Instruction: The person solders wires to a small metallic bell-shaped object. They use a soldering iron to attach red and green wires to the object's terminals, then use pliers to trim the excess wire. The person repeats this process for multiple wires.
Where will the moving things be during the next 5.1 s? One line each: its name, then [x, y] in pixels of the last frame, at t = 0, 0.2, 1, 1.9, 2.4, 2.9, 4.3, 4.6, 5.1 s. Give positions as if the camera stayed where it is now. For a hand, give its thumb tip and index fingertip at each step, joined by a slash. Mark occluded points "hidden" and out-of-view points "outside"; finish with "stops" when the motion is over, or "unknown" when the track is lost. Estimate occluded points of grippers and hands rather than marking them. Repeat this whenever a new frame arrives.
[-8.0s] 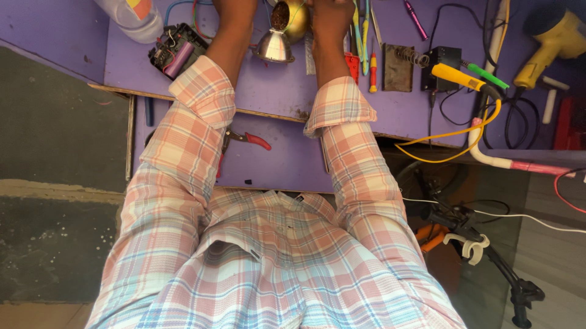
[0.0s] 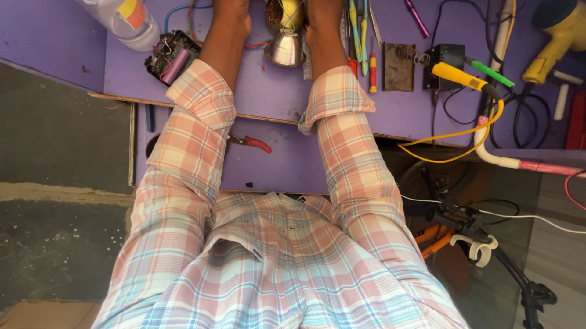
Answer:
metallic bell-shaped reflector with wires: hidden hidden [287, 60] [252, 132] [235, 140] hidden [222, 129] [250, 153] hidden
red-handled cutting pliers: [238, 142] [238, 142] [238, 142] [238, 142] [238, 142] [238, 142] [288, 211] [264, 228] [259, 224]

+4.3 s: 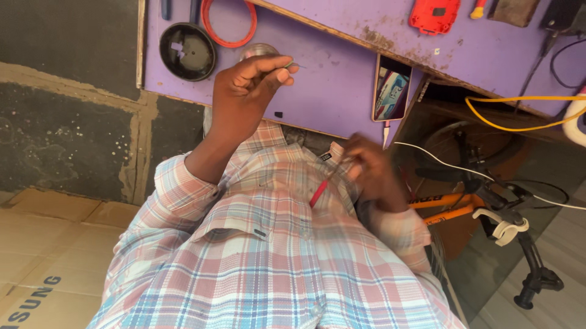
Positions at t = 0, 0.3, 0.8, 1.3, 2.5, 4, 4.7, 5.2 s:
metallic bell-shaped reflector with wires: [259, 54] [291, 94] hidden hidden [280, 69] hidden [275, 69] hidden
red-handled cutting pliers: [328, 183] [298, 202] [291, 190] hidden [334, 115] [334, 109] [332, 106] [341, 110]
left hand: [285, 75]/[288, 59] [301, 78]/[300, 68] [304, 67]/[302, 56] [307, 68]/[305, 60] [320, 95]/[324, 87] [324, 92]/[327, 85] [325, 92]/[329, 82] [320, 83]/[323, 76]
right hand: [349, 180]/[347, 160] [300, 249]/[295, 178] [299, 222]/[291, 165] [319, 193]/[318, 169] [315, 138]/[322, 98] [318, 134]/[315, 104] [314, 114]/[320, 118] [326, 114]/[321, 116]

